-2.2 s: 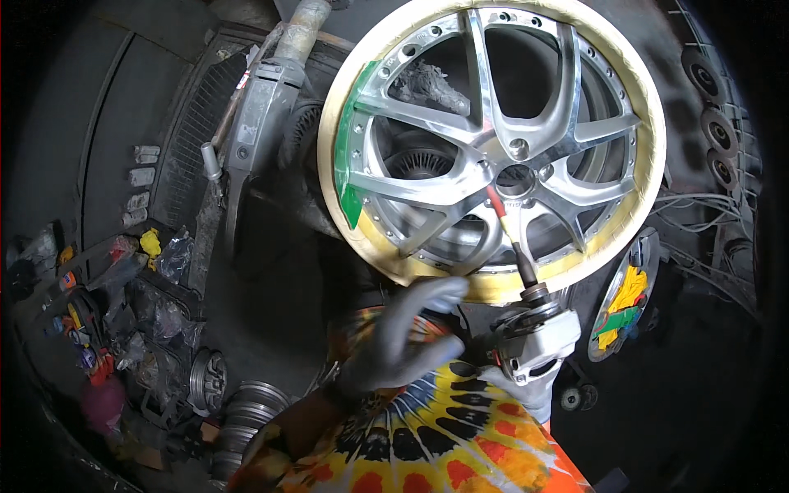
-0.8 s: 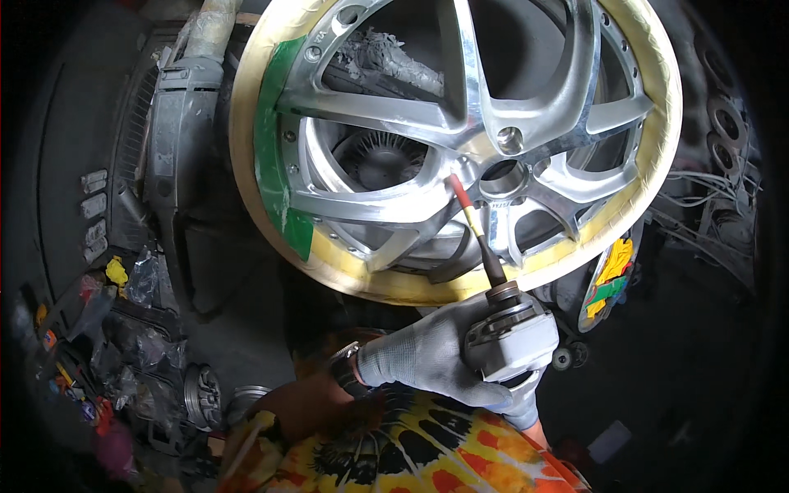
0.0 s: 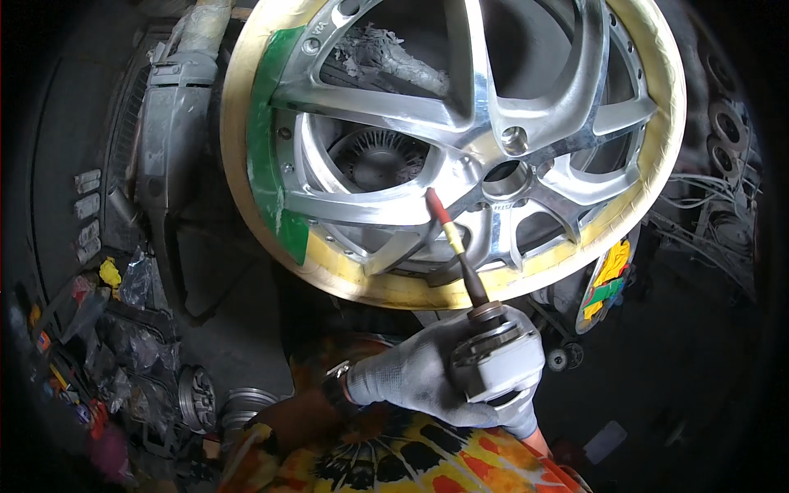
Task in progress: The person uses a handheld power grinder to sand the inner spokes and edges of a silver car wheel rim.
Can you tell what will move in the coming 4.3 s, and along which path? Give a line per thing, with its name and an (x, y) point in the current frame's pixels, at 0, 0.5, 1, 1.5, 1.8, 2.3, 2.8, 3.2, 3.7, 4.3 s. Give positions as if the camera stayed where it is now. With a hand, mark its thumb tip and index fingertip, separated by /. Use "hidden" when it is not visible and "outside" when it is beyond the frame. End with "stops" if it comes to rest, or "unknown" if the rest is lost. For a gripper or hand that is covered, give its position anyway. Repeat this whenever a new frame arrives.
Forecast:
grey power grinder with red sanding tip: (494, 344) (508, 335) (506, 340) (490, 350) (508, 336) (489, 353) (513, 330) (504, 346) (504, 341) (497, 349)
left hand: (499, 419)/(531, 344) (507, 410)/(538, 339) (506, 423)/(539, 331) (487, 432)/(524, 343) (503, 425)/(543, 326) (489, 437)/(524, 344) (518, 401)/(540, 335) (506, 426)/(528, 324) (509, 411)/(536, 333) (509, 414)/(535, 364)
right hand: (451, 398)/(498, 312) (457, 385)/(513, 305) (456, 401)/(504, 309) (447, 404)/(494, 314) (452, 389)/(508, 305) (450, 408)/(496, 314) (463, 393)/(516, 302) (468, 397)/(496, 310) (458, 394)/(505, 311) (451, 409)/(497, 321)

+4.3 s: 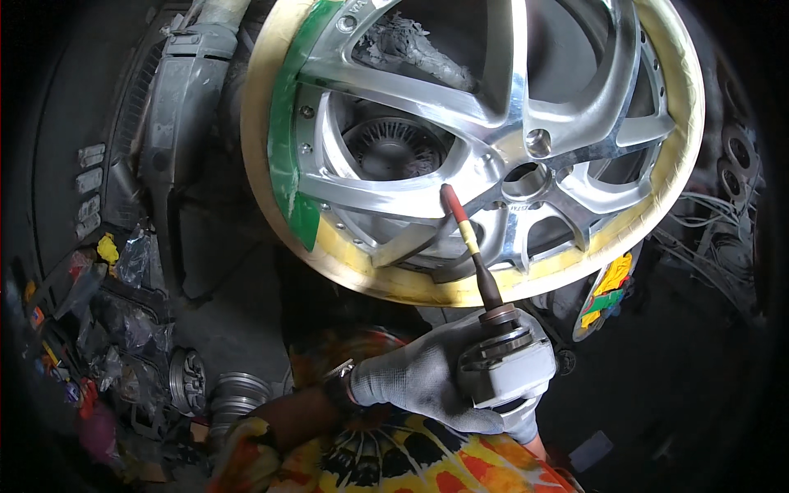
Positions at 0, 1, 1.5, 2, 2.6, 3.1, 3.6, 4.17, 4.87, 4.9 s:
grey power grinder with red sanding tip: (504, 349) (483, 357) (445, 367) (457, 368) (429, 368) (445, 373) (431, 367) (448, 371) (432, 369) (428, 370)
left hand: (517, 415)/(543, 366) (489, 415)/(503, 394) (426, 445)/(474, 366) (443, 423)/(481, 383) unknown
right hand: (451, 407)/(504, 321) (425, 397)/(485, 332) (399, 411)/(459, 336) (401, 410)/(467, 339) (379, 402)/(443, 331) (384, 408)/(450, 341) (377, 408)/(450, 331) (384, 411)/(465, 342) (370, 403)/(457, 340) (368, 405)/(455, 341)

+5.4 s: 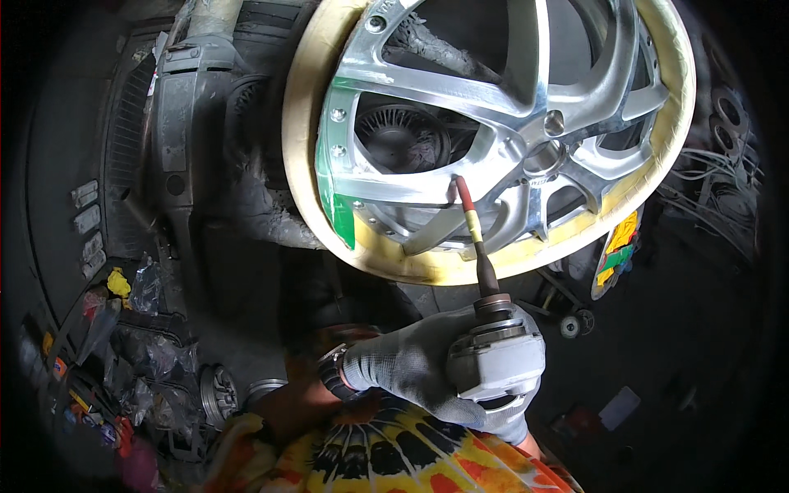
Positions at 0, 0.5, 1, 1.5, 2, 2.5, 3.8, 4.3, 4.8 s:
grey power grinder with red sanding tip: (496, 340) (446, 347) (481, 344) (473, 347) (495, 337) (505, 330) (501, 328) (504, 327) (483, 340)
left hand: (501, 405)/(519, 373) (435, 395)/(457, 353) (457, 420)/(501, 348) (451, 436)/(506, 350) (469, 429)/(523, 343) (495, 417)/(542, 335) (498, 409)/(540, 333) (491, 421)/(540, 326) unknown
right hand: (438, 390)/(501, 317) (406, 394)/(466, 315) (426, 382)/(488, 315) (425, 388)/(486, 317) (443, 377)/(501, 311) (453, 372)/(509, 301) (450, 374)/(512, 298) (456, 373)/(517, 300) (442, 382)/(502, 309)

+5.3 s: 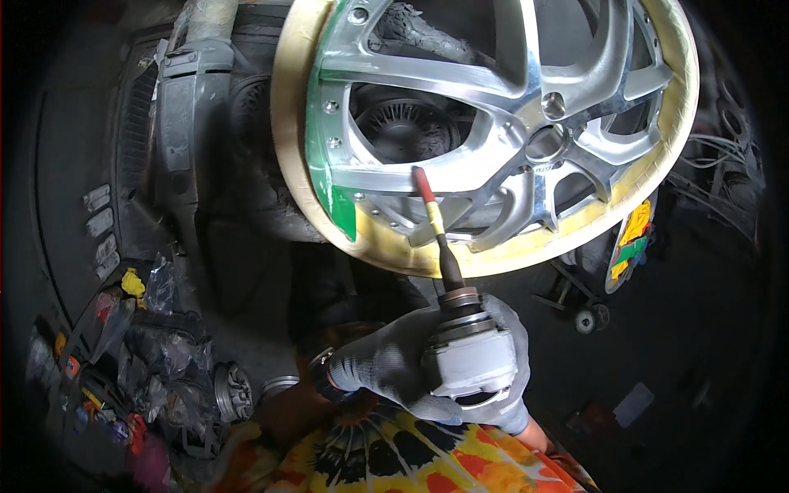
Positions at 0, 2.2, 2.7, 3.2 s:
grey power grinder with red sanding tip: (467, 336) (463, 344) (477, 342) (421, 341)
right hand: (427, 378)/(484, 302) (418, 382)/(482, 311) (424, 382)/(490, 311) (392, 376)/(445, 306)

